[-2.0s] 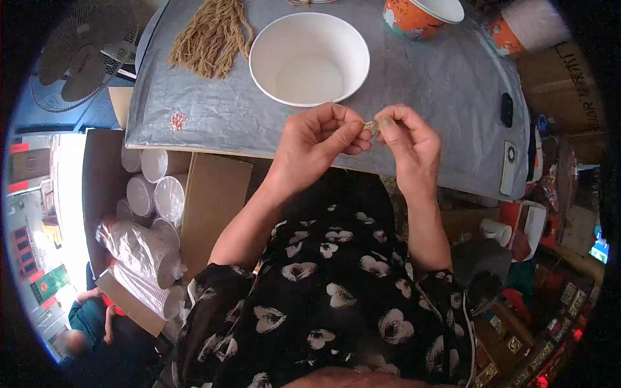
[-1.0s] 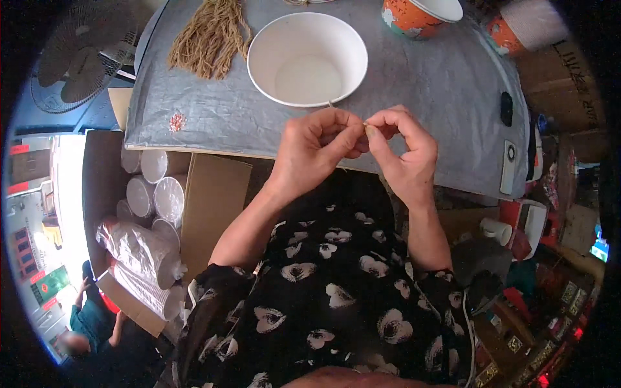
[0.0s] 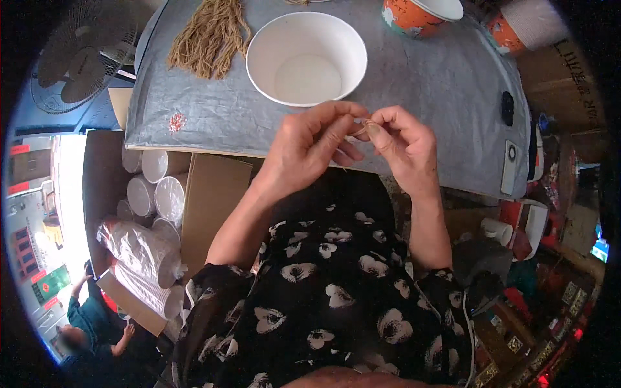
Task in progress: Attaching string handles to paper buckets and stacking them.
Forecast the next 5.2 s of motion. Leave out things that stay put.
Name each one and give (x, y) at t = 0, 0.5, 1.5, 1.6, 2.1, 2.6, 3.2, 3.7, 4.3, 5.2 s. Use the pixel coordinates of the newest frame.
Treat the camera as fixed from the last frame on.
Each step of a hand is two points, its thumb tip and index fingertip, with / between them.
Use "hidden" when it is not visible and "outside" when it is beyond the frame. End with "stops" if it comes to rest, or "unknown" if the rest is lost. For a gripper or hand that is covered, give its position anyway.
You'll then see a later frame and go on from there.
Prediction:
short tan twine string: (363, 122) (374, 109) (367, 102) (381, 96) (350, 90) (352, 112) (371, 104) (386, 97) (388, 97) (370, 108)
left hand: (347, 118)/(360, 113) (354, 110)/(354, 114) (336, 93)/(332, 95) (330, 90)/(327, 92) (340, 87)/(339, 92) (343, 87)/(341, 92) (354, 92)/(351, 97) (376, 82)/(385, 85) (374, 97)/(373, 103) (359, 112)/(356, 100)
right hand: (372, 126)/(370, 125) (386, 112)/(384, 110) (391, 121)/(382, 124) (413, 110)/(401, 111) (375, 103)/(368, 97) (379, 108)/(354, 123) (388, 115)/(385, 112) (402, 98)/(396, 102) (407, 95)/(405, 97) (377, 98)/(374, 104)

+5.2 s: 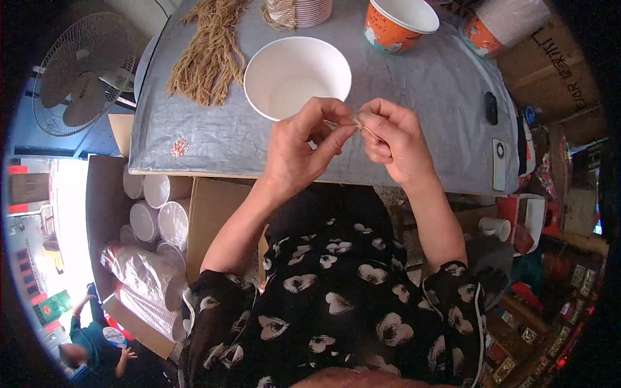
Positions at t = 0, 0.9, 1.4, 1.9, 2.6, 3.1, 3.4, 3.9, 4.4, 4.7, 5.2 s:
short tan twine string: (359, 124) (351, 116) (350, 119) (356, 122) (358, 126) (356, 133) stops
left hand: (350, 129)/(346, 118) (339, 116)/(343, 113) (343, 121)/(347, 117) (351, 127)/(351, 123) (354, 135)/(352, 128) (352, 139)/(352, 133) (350, 143)/(346, 136) (351, 142)/(344, 138) (349, 140)/(348, 133) (349, 144)/(344, 139) (347, 140)/(341, 137)
right hand: (364, 115)/(362, 120) (359, 135)/(363, 119) (360, 128)/(361, 126) (364, 125)/(362, 126) (367, 123)/(363, 128) (364, 126)/(358, 124) (360, 134)/(358, 132) (361, 132)/(361, 134) (363, 135)/(361, 130) (357, 140)/(358, 136) (366, 130)/(362, 130)

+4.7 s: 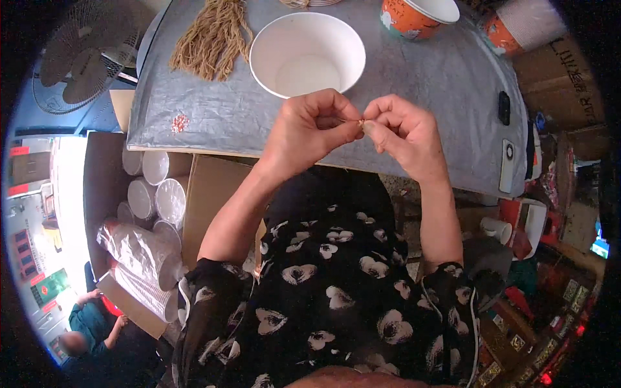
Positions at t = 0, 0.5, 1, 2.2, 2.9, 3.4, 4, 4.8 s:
short tan twine string: (362, 122) (365, 118) (366, 120) (371, 115) stops
left hand: (359, 127)/(354, 122) (357, 123)/(351, 120) (360, 124)/(353, 122) (359, 114)/(361, 117) (354, 107)/(359, 112) (356, 112)/(359, 115) (355, 109)/(359, 112) (355, 105)/(360, 109)
right hand: (367, 125)/(369, 121) (379, 115)/(373, 114) (378, 116)/(373, 117) (377, 108)/(377, 108) (369, 118)/(375, 111) (370, 117)/(377, 112) (370, 115)/(377, 109) (379, 106)/(371, 107)

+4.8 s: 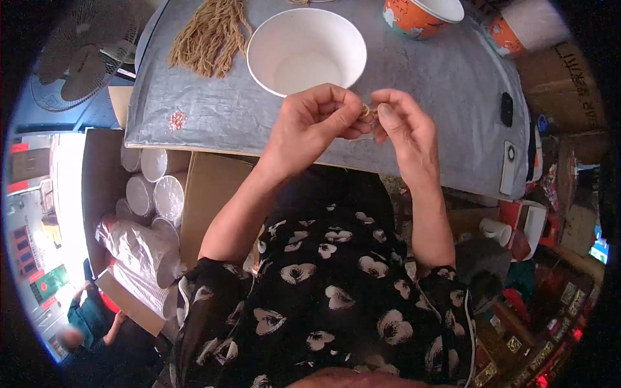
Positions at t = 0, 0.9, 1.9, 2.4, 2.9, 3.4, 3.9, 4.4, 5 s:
left hand: (356, 105)/(361, 109) (365, 106)/(365, 104) (366, 96)/(362, 84) (367, 98)/(362, 91) (363, 86)/(360, 83) (358, 85)/(354, 81) (361, 85)/(356, 80) (359, 86)/(354, 81) (363, 84)/(367, 84)
right hand: (381, 106)/(372, 107) (399, 117)/(396, 116) (373, 112)/(382, 99) (380, 111)/(389, 104) (373, 112)/(381, 105) (384, 108)/(384, 88) (359, 118)/(364, 96) (378, 111)/(382, 104) (388, 105)/(376, 110)

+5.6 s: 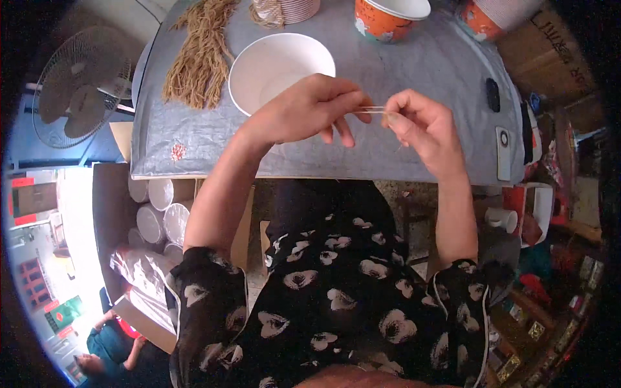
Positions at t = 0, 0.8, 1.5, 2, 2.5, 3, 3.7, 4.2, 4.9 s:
short tan twine string: (373, 110) (366, 109) (354, 118) (351, 125) (346, 125) (333, 108) (339, 118) (346, 121) (349, 131)
left hand: (363, 95)/(370, 108) (351, 116)/(355, 116) (341, 129)/(340, 125) (341, 132)/(340, 125) (336, 128)/(332, 119) (322, 113)/(326, 109) (330, 121)/(333, 116) (338, 131)/(339, 124) (343, 140)/(343, 135)
right hand: (389, 120)/(389, 120) (384, 106)/(379, 110) (369, 105)/(364, 107) (356, 111)/(352, 114) (349, 116)/(346, 118) (352, 127)/(353, 112) (347, 130)/(349, 125) (354, 123)/(351, 123) (358, 115)/(354, 116)

